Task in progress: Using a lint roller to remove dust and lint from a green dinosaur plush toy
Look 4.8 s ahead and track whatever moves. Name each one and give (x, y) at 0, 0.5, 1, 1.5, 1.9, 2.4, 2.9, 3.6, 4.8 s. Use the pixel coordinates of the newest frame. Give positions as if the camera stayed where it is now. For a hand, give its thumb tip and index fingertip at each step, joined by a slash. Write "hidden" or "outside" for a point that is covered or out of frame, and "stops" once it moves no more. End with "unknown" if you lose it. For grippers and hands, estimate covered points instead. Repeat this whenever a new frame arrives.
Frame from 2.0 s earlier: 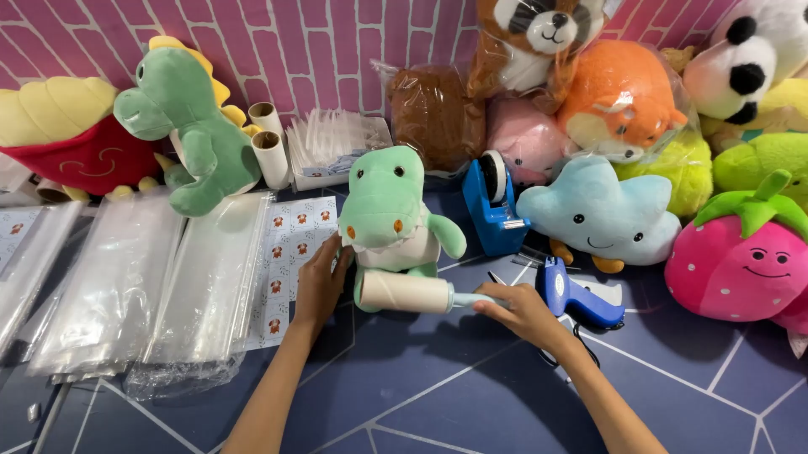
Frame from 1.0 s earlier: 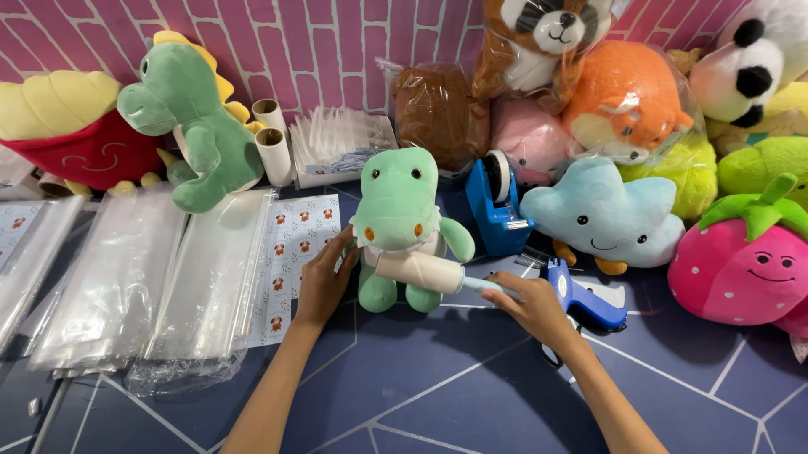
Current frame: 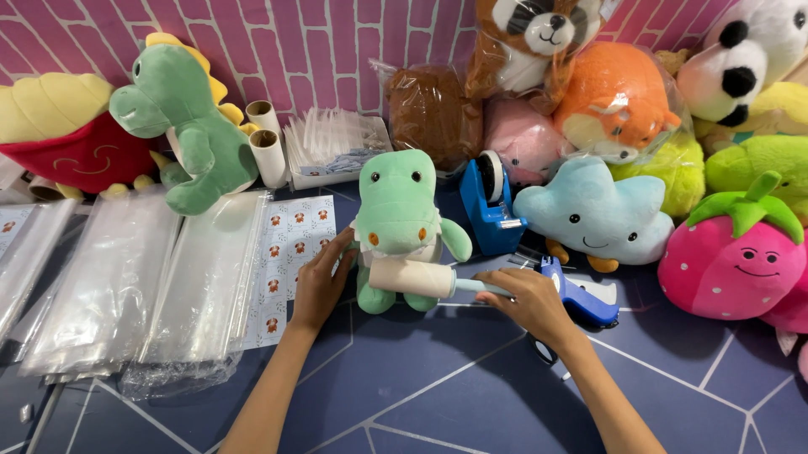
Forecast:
light green dinosaur plush: (400, 231) (402, 230) (402, 230) (402, 229) (401, 227) (401, 227) (404, 227) (399, 241) (410, 245)
lint roller with light blue handle: (433, 280) (433, 255) (430, 267) (434, 267) (435, 256) (431, 256) (434, 258) (435, 238) (440, 245)
left hand: (354, 251)/(360, 235) (355, 251)/(361, 234) (353, 253)/(360, 234) (354, 253)/(361, 233) (356, 251)/(363, 232) (356, 252)/(361, 233) (355, 250)/(362, 231) (333, 241)/(361, 219) (368, 239)/(369, 231)
right hand: (476, 294)/(476, 278) (479, 264)/(479, 249) (475, 275)/(472, 260) (478, 275)/(477, 263) (481, 265)/(480, 252) (476, 265)/(475, 251) (479, 269)/(479, 256) (473, 259)/(476, 244) (476, 265)/(480, 247)

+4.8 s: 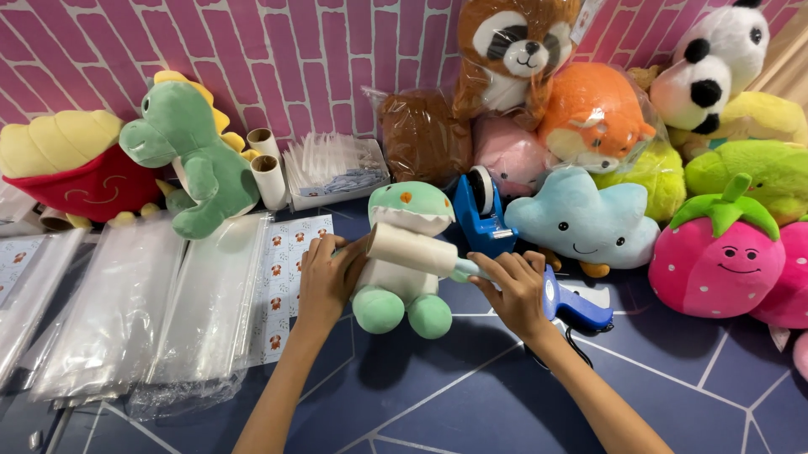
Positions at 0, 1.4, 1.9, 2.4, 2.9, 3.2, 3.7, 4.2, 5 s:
light green dinosaur plush: (405, 257) (377, 251) (376, 256) (373, 256) (376, 259) (373, 261) (366, 259) (367, 259) (375, 262)
lint roller with light blue handle: (433, 256) (467, 238) (445, 258) (439, 277) (441, 264) (440, 274) (481, 237) (460, 243) (453, 270)
left hand: (365, 254)/(366, 246) (346, 250)/(346, 241) (346, 250)/(349, 239) (346, 250)/(348, 240) (346, 253)/(348, 244) (345, 253)/(347, 244) (335, 253)/(337, 245) (338, 253)/(338, 244) (346, 254)/(346, 245)
right hand: (468, 274)/(472, 257) (496, 264)/(496, 244) (477, 271)/(478, 257) (471, 284)/(473, 273) (479, 276)/(486, 280) (475, 280)/(486, 287) (511, 258)/(516, 268) (487, 269)/(494, 272) (479, 291)/(485, 280)

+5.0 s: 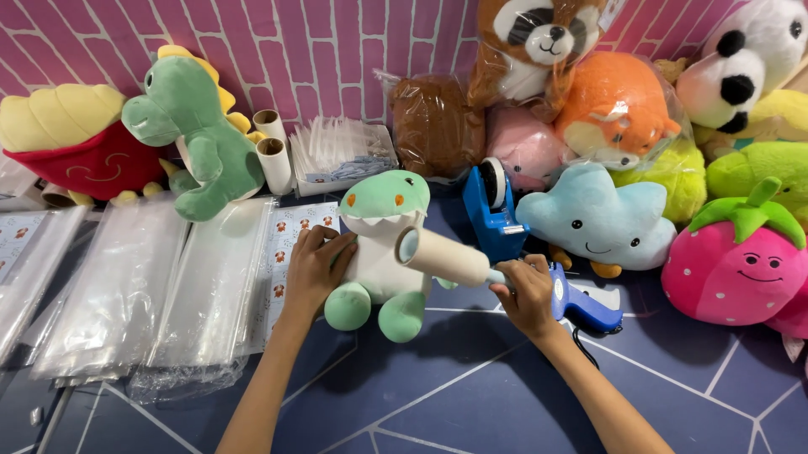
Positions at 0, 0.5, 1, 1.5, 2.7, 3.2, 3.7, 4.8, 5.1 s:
light green dinosaur plush: (383, 253) (390, 245) (386, 244) (385, 243) (405, 251) (415, 256) (407, 256) (396, 256) (395, 257)
lint roller with light blue handle: (462, 265) (471, 232) (483, 222) (462, 236) (466, 233) (458, 272) (460, 275) (511, 238) (452, 292)
left hand: (353, 244)/(353, 235) (356, 241)/(355, 231) (353, 241)/(352, 231) (353, 242)/(353, 231) (370, 246)/(369, 238) (377, 253)/(373, 243) (372, 251)/(367, 252) (357, 250)/(356, 248) (360, 245)/(359, 247)
right hand: (489, 288)/(494, 276) (497, 273)/(500, 267) (506, 264)/(505, 266) (493, 270)/(494, 268) (491, 281)/(475, 266) (459, 306)/(443, 314) (452, 318)/(449, 322) (504, 296)/(489, 268) (482, 302)/(498, 295)

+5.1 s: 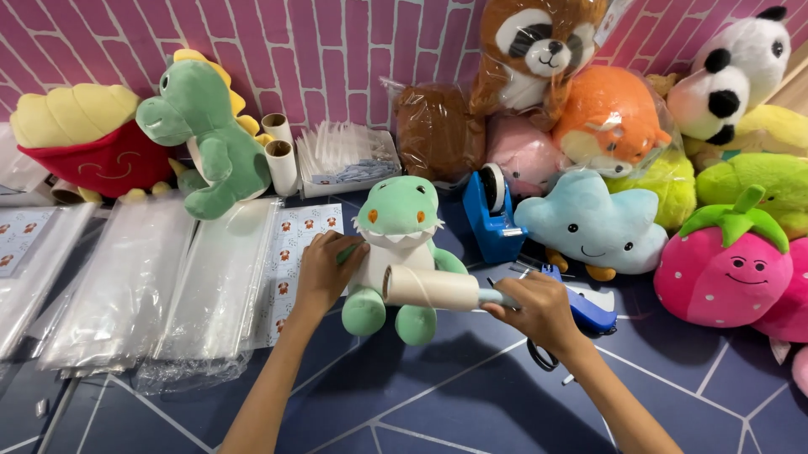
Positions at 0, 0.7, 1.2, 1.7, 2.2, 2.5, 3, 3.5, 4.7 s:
lint roller with light blue handle: (453, 291) (433, 277) (429, 285) (424, 282) (431, 300) (430, 302) (438, 273) (437, 281) (448, 287)
left hand: (364, 245)/(363, 247) (362, 253)/(353, 265) (363, 254)/(352, 268) (356, 255)/(351, 263) stops
right hand: (482, 301)/(497, 295) (465, 284)/(486, 282) (468, 286)/(487, 276) (465, 287)/(480, 276) (470, 302)/(484, 290) (463, 308)/(476, 293) (475, 283)/(494, 279) (475, 294)/(491, 286) (480, 293)/(486, 290)

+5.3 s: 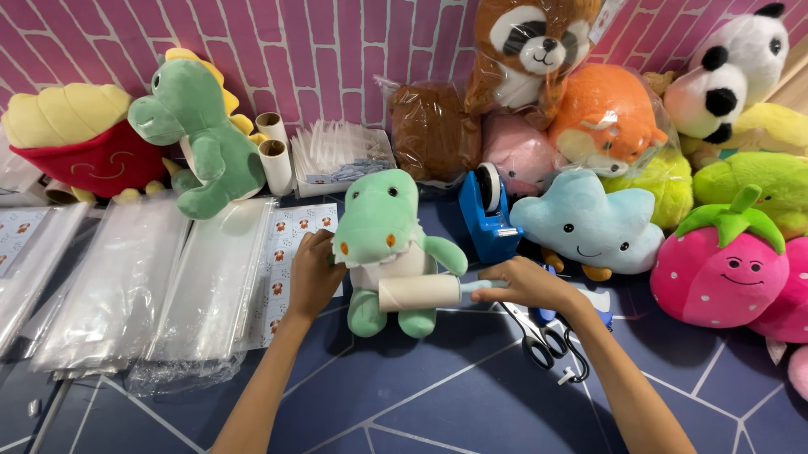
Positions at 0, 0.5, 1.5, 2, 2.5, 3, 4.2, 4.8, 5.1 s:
lint roller with light blue handle: (441, 291) (431, 280) (424, 300) (439, 277) (455, 293) (466, 258) (466, 277) (463, 260) (460, 259)
left hand: (346, 251)/(344, 260) (360, 251)/(356, 255) (349, 256)/(349, 250) (331, 253)/(337, 247) stops
right hand: (471, 297)/(478, 292) (464, 292)/(472, 280) (460, 308)/(467, 296) (477, 288)/(487, 282) (494, 293)/(494, 286) (505, 270)/(505, 267) (496, 283)/(490, 272) (491, 273)/(497, 279) (487, 270)/(495, 279)

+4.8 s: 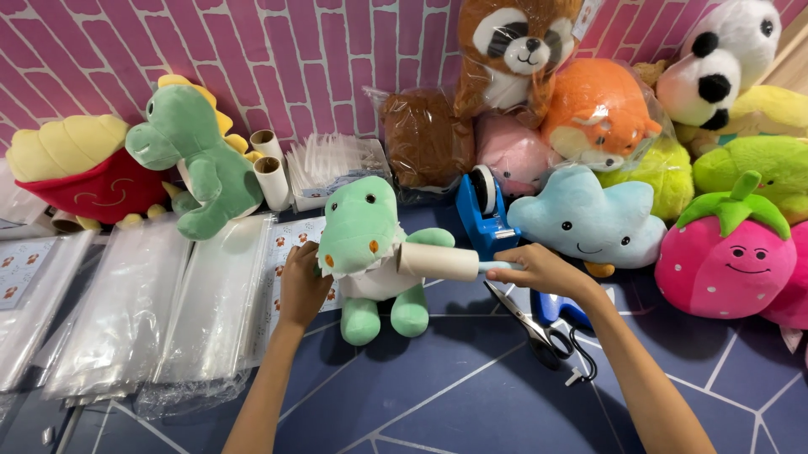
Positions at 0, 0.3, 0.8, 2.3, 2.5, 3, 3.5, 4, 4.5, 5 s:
lint roller with light blue handle: (460, 264) (456, 262) (450, 298) (463, 260) (461, 281) (466, 259) (461, 282) (450, 285) (444, 278) (443, 290)
right hand: (488, 274)/(495, 280) (483, 273)/(493, 280) (480, 301)/(477, 293) (486, 272)/(508, 285) (488, 286)/(513, 294) (492, 270)/(510, 282) (487, 294)/(507, 299) (481, 290)/(481, 281) (475, 284)/(473, 270) (476, 294)/(476, 280)

